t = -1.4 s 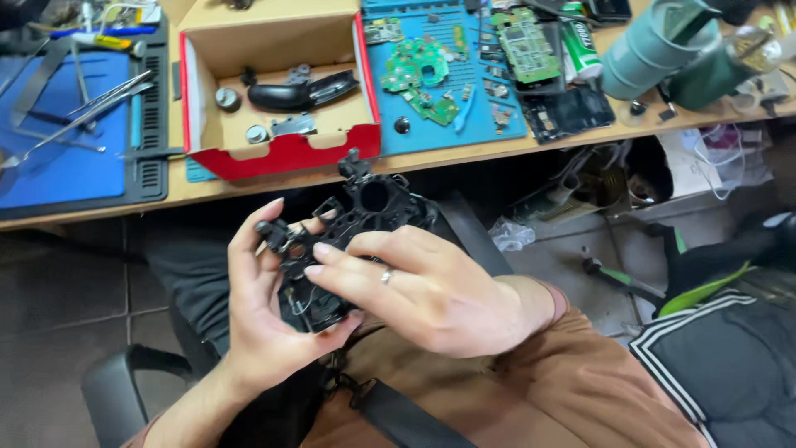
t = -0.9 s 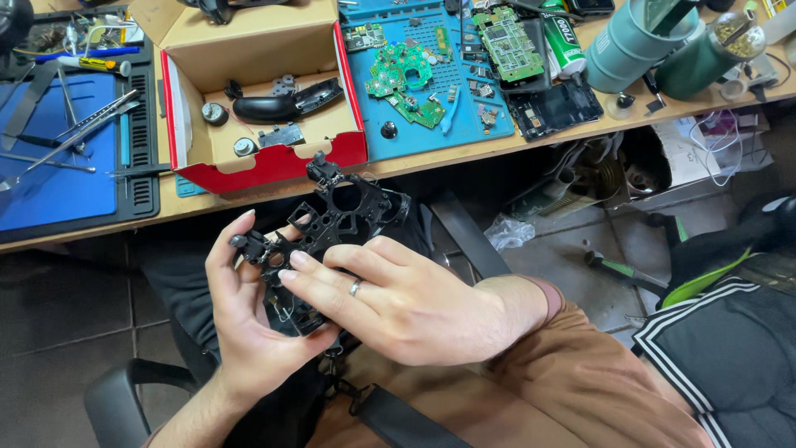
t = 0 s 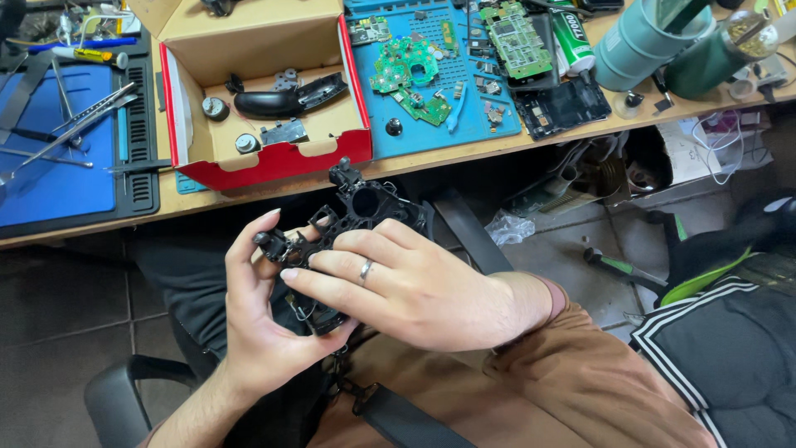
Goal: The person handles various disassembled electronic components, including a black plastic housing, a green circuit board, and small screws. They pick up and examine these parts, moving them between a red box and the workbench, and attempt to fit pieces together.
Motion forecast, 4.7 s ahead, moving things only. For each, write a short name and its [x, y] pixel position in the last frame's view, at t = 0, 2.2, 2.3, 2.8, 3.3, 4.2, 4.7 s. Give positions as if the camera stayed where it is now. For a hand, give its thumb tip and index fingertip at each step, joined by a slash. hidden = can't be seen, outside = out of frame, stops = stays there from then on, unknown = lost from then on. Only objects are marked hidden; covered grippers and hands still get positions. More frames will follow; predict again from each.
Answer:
black plastic controller frame: [338, 243] hidden [195, 281] [108, 213] [275, 323] [325, 319] [324, 328]
small black button with red letter: hidden hidden hidden hidden [432, 260] [344, 327] [376, 317]
right hand: [343, 300]/[301, 284] [379, 168]/[393, 175] [376, 168]/[392, 175] [363, 149]/[377, 133] [415, 268]/[435, 254] [350, 339]/[349, 331] [391, 330]/[388, 305]

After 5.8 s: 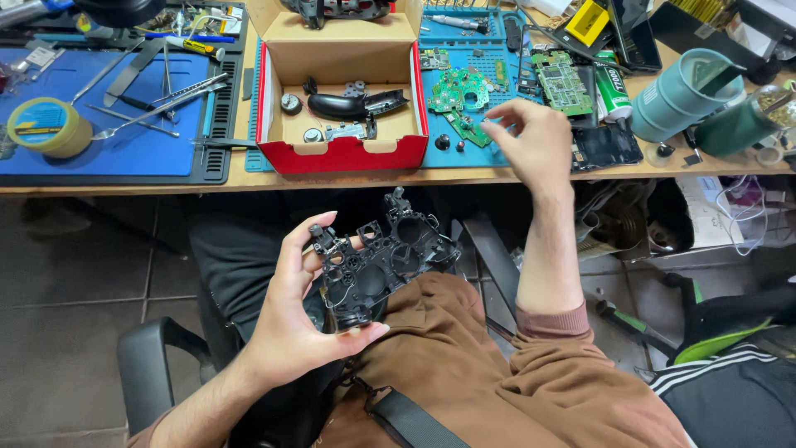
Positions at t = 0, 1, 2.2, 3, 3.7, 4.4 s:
black plastic controller frame: [379, 264] [392, 280] [403, 318] [405, 316] [403, 306] [400, 294]
small light blue brush: [501, 141] [508, 142] [366, 302] [373, 270] [370, 291] [373, 267]
left hand: [384, 338]/[336, 226] [369, 357]/[356, 232] [382, 380]/[392, 263] [384, 377]/[393, 264] [383, 370]/[386, 254] [382, 361]/[380, 249]
right hand: [483, 136]/[486, 132] [507, 166]/[512, 151] [403, 270]/[381, 272] [406, 251]/[390, 255] [406, 260]/[386, 263] [415, 241]/[400, 245]

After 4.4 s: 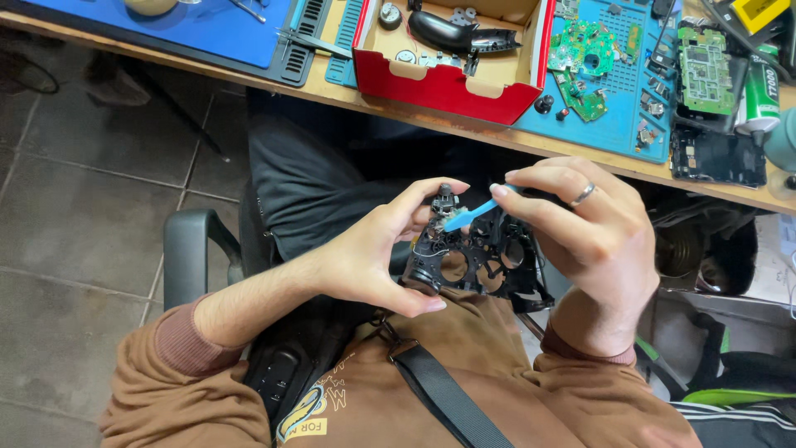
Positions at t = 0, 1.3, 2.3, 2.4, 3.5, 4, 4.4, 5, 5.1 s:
black plastic controller frame: [479, 253] [476, 253] [477, 250] [477, 250] [473, 246] [464, 246] stops
small black button with red letter: [562, 115] [565, 113] [568, 232] [569, 256] [470, 248] hidden hidden hidden hidden
small light blue brush: [470, 215] hidden [637, 111] stops
right hand: [521, 200]/[501, 200] [557, 125]/[565, 116] [580, 263]/[565, 239] [571, 279]/[564, 245] [476, 262]/[477, 245] [445, 266]/[456, 247] [448, 270]/[458, 253] stops

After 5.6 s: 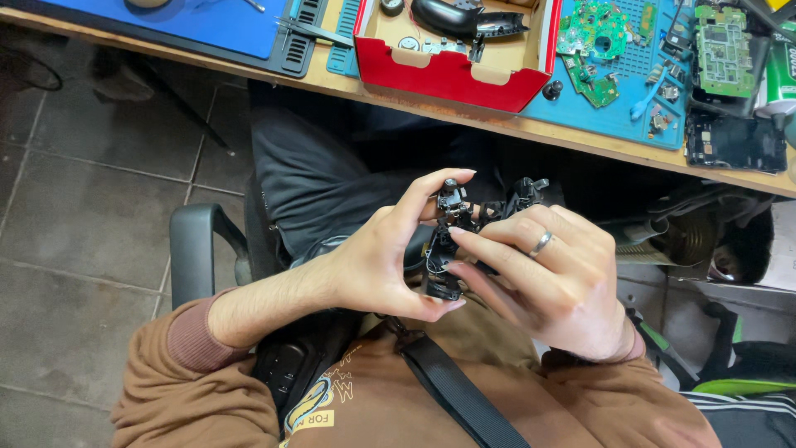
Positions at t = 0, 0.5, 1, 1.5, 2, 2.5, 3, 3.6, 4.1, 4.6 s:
right hand: [453, 270]/[459, 241] [457, 264]/[456, 238] [458, 252]/[458, 236] [458, 253]/[462, 238] [459, 258]/[457, 240] [464, 255]/[461, 239] [454, 254]/[460, 242] [459, 256]/[460, 242] [467, 252]/[460, 244] [453, 256]/[462, 242]

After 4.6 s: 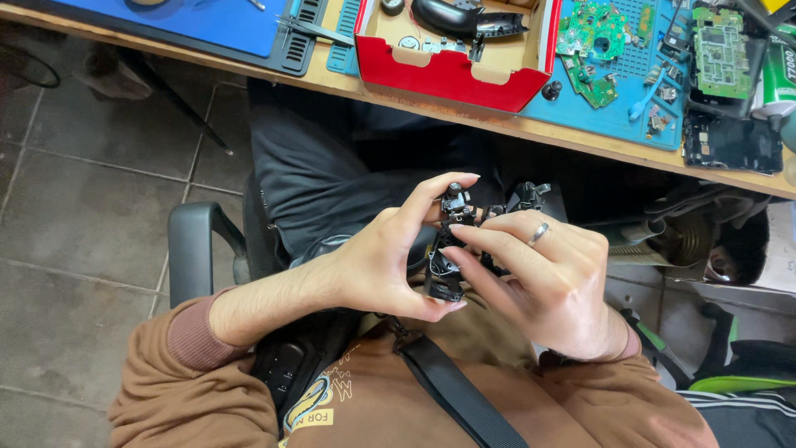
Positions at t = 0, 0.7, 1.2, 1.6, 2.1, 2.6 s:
black plastic controller frame: [470, 239] [471, 238] [476, 230] [455, 206] [398, 126] [314, 132]
left hand: [458, 312]/[475, 184] [459, 310]/[475, 183] [455, 304]/[465, 172] [429, 282]/[425, 140] [364, 194]/[349, 55] [218, 80]/[231, 65]
right hand: [453, 254]/[462, 240] [467, 250]/[464, 239] [523, 226]/[525, 216] [672, 115]/[693, 106] [620, 69]/[629, 59] [529, 27]/[518, 14]

